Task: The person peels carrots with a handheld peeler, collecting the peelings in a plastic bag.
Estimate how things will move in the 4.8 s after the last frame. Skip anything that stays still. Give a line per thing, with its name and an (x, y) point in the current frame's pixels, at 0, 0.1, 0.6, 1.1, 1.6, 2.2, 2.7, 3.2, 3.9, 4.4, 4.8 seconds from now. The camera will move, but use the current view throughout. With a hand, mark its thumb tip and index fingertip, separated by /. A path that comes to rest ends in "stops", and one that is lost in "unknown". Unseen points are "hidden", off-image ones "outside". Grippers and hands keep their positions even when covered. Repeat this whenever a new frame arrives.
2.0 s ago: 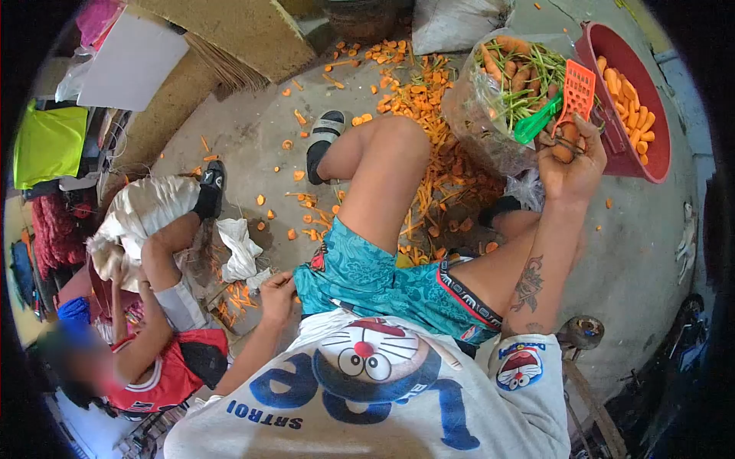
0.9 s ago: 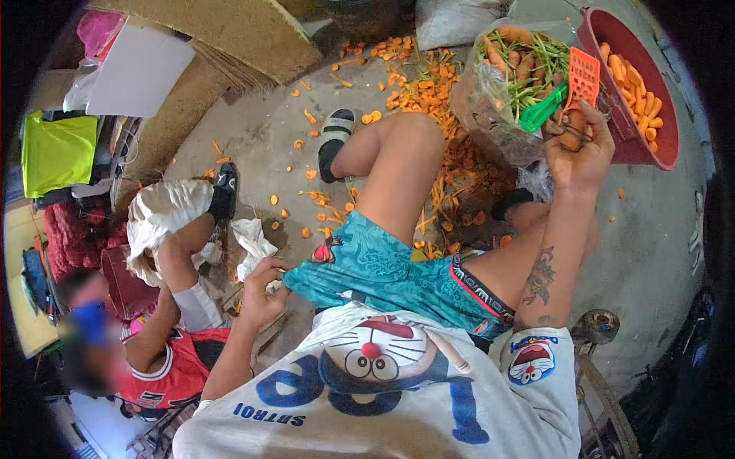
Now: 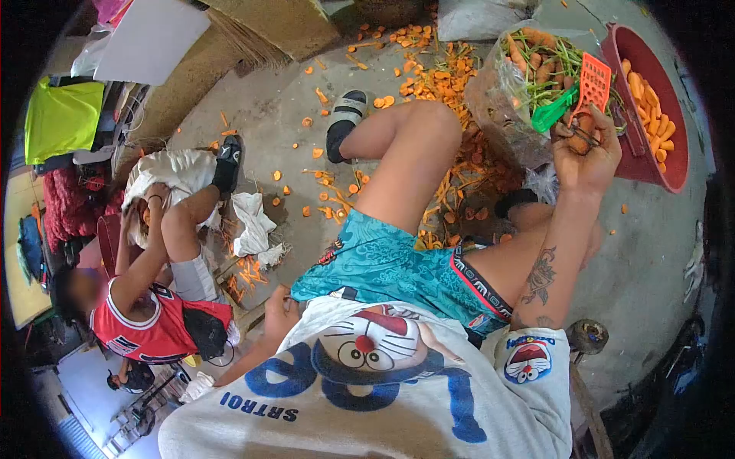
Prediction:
green-handled knife: (555, 109) (551, 108) (553, 107) (555, 105) (554, 101) (557, 98) (554, 101) (551, 102) (558, 100) (560, 107) (538, 108)
small dark lighter-like item: hidden hidden (279, 301) (304, 269) (288, 283) (271, 262) hidden hidden hidden hidden hidden
left hand: (295, 301)/(292, 294) (293, 295)/(286, 289) (282, 310)/(279, 300) (310, 272)/(306, 266) (292, 289)/(296, 273) (276, 274)/(277, 252) (320, 271)/(323, 263) (315, 264)/(325, 255) (326, 245)/(330, 237) (317, 266)/(318, 268) (314, 278)/(318, 267)
right hand: (595, 111)/(589, 97) (594, 111)/(588, 97) (595, 105)/(585, 90) (597, 107)/(585, 83) (595, 105)/(584, 83) (599, 104)/(583, 76) (598, 105)/(583, 80) (595, 105)/(579, 77) (601, 108)/(586, 80) (601, 111)/(592, 92) (589, 102)/(583, 91)

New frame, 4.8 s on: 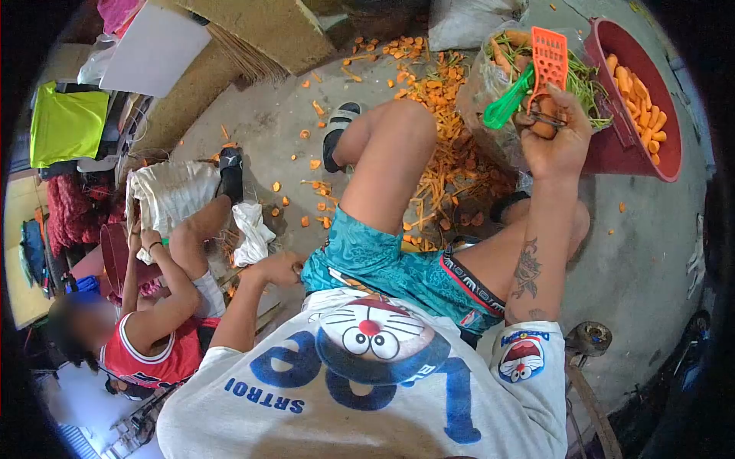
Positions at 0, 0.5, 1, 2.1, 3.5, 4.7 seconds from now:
orange peeler with grater: (549, 67) (511, 61) (530, 65) (493, 66) (503, 68) (505, 62)
green-handled knife: (509, 99) (469, 100) (452, 3) (461, 22) (459, 32) (460, 18)
carrot: (546, 118) (518, 114) (530, 113) (515, 109) (524, 114) (525, 102)
left hand: (306, 280)/(311, 270) (431, 90)/(423, 68) (470, 28)/(470, 22) (498, 50)/(491, 51) (507, 54)/(494, 39) (507, 42)/(495, 35)
right hand: (558, 86)/(552, 77) (517, 89)/(510, 62) (532, 87)/(526, 64) (531, 98)/(512, 80) (540, 83)/(520, 70) (540, 82)/(519, 68)

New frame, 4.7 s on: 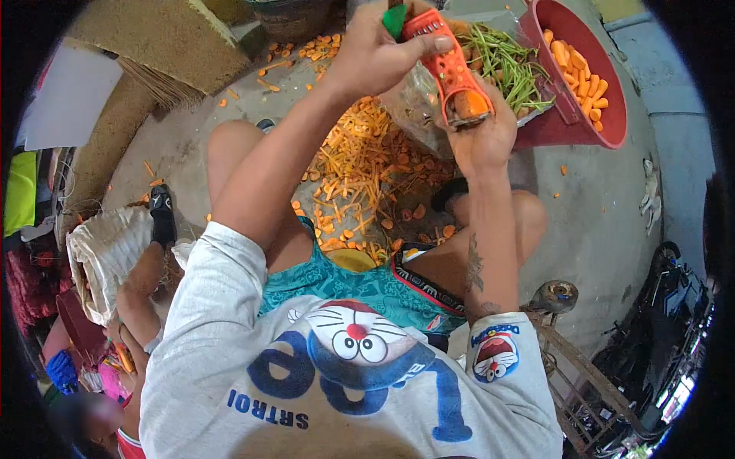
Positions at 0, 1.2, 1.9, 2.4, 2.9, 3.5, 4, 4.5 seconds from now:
orange peeler with grater: (448, 67) (446, 68) (461, 92) (427, 40) (399, 93) (383, 132) (332, 105) (332, 82)
green-handled knife: (394, 20) (383, 29) (399, 50) (361, 15) (406, 58) (430, 77) (374, 55) (349, 37)
carrot: (469, 106) (478, 116) (481, 130) (482, 115) (497, 98) (461, 84) (544, 93) hidden
left hand: (451, 44)/(435, 36) (445, 43)/(430, 29) (448, 51)/(433, 38) (430, 36)/(418, 26) (406, 64)/(400, 50) (404, 90)/(406, 72) (356, 68)/(347, 62) (339, 51)/(336, 42)
right hand: (485, 82)/(461, 68) (490, 92)/(464, 76) (496, 88)/(467, 73) (498, 93)/(469, 82) (517, 85)/(492, 80) (447, 91)/(455, 95) (554, 75)/(533, 79) (490, 124)/(497, 127)

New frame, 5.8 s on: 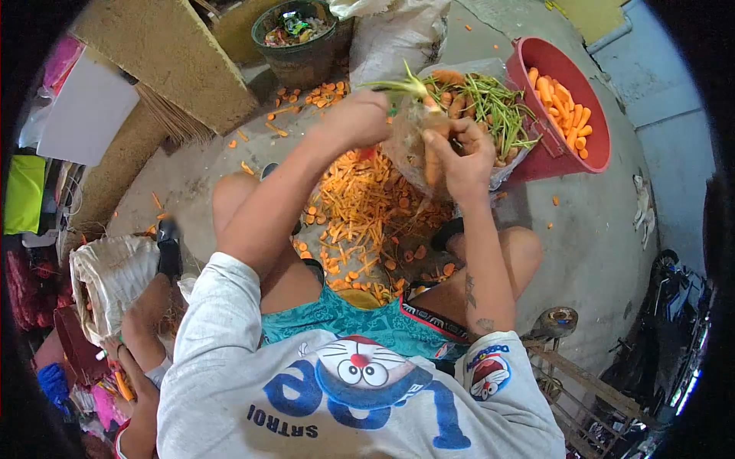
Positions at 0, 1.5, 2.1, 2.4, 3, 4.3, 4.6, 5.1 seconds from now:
orange peeler with grater: (366, 153) (391, 72) (422, 104) (443, 137) (389, 69) (448, 140) (427, 116) (432, 118)
green-handled knife: (390, 111) (345, 52) (382, 75) (399, 99) (333, 52) (402, 107) (382, 90) (388, 92)
carrot: (435, 143) (451, 141) (457, 154) (459, 155) (455, 144) (462, 147) (462, 146) (467, 159)
left hand: (378, 127)/(374, 115) (386, 60)/(382, 60) (417, 84)/(409, 82) (425, 98)/(418, 90) (374, 57)/(369, 55) (434, 113)/(430, 101) (422, 103)/(413, 94) (427, 106)/(418, 96)
right hand: (427, 137)/(441, 131) (467, 135)/(445, 123) (469, 136)/(447, 125) (470, 134)/(448, 121) (474, 140)/(449, 126) (477, 138)/(454, 125) (477, 139)/(449, 129) (478, 141)/(459, 126)

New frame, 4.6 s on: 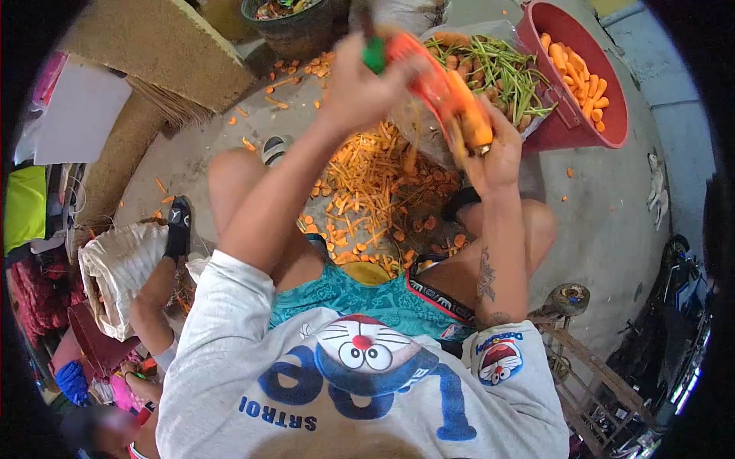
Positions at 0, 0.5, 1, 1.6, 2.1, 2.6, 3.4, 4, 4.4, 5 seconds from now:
orange peeler with grater: (427, 78) (432, 80) (398, 39) (449, 103) (411, 91) (422, 148) (392, 71) (388, 70) (402, 103) (392, 99)
green-handled knife: (373, 50) (380, 53) (334, 24) (393, 71) (403, 63) (448, 100) (367, 42) (362, 47) (406, 74) (387, 63)
carrot: (469, 111) (475, 126) (468, 115) (474, 118) (482, 112) (465, 112) hidden hidden hidden hidden
carrot: hidden hidden hidden hidden hidden hidden hidden (532, 105) (445, 113) (463, 95)
left hand: (420, 63)/(410, 53) (426, 66)/(416, 56) (374, 20)/(372, 22) (427, 66)/(419, 53) (406, 65)/(397, 52) (426, 113)/(426, 94) (391, 58)/(374, 46) (386, 57)/(369, 42) (395, 88)/(391, 68) (387, 75)/(382, 63)
right hand: (485, 103)/(454, 92) (487, 106)/(465, 88) (489, 105)/(462, 91) (487, 106)/(461, 98) (495, 93)/(478, 74) (467, 104)/(461, 102) (524, 115)/(532, 118) (538, 102)/(543, 94) (443, 99)/(449, 90) (470, 105)/(460, 98)

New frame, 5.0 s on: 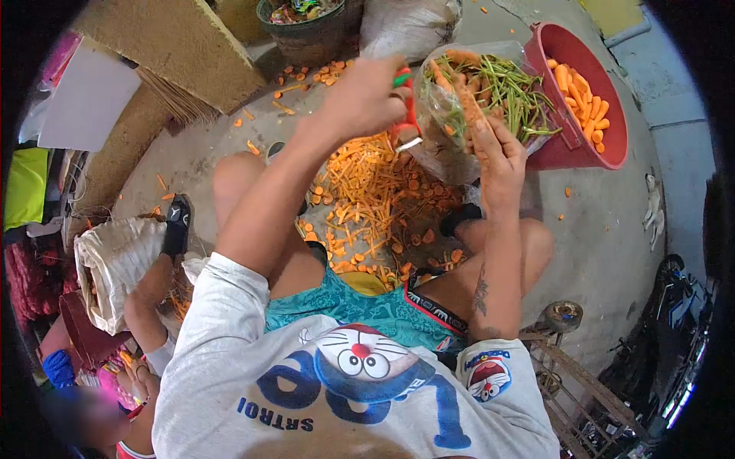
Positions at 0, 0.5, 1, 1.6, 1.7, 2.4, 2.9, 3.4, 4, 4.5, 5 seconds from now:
orange peeler with grater: (404, 115) (425, 101) (399, 53) (460, 132) (422, 74) (441, 100) (404, 54) (440, 97) (425, 72) (414, 63) (457, 127)
green-handled knife: (402, 79) (384, 62) (343, 42) (416, 94) (367, 50) (394, 67) (344, 40) (391, 72) (367, 49) (360, 45) (411, 97)
carrot: (473, 115) (479, 130) (468, 138) (483, 157) (474, 145) (479, 150) (476, 145) (482, 143) (478, 149) (482, 143) (485, 142)
left hand: (402, 91)/(397, 79) (430, 95)/(417, 79) (398, 43)/(389, 39) (455, 107)/(446, 86) (425, 62)/(415, 53) (451, 103)/(442, 82) (404, 44)/(396, 44) (446, 94)/(431, 72) (420, 53)/(412, 48) (418, 63)/(407, 53) (457, 106)/(445, 85)
right hand: (480, 125)/(469, 118) (494, 124)/(476, 105) (490, 132)/(465, 114) (497, 133)/(474, 116) (494, 140)/(470, 121) (497, 137)/(471, 118) (494, 141)/(464, 120) (496, 138)/(465, 122) (497, 142)/(471, 122) (501, 140)/(473, 120) (503, 137)/(478, 121)

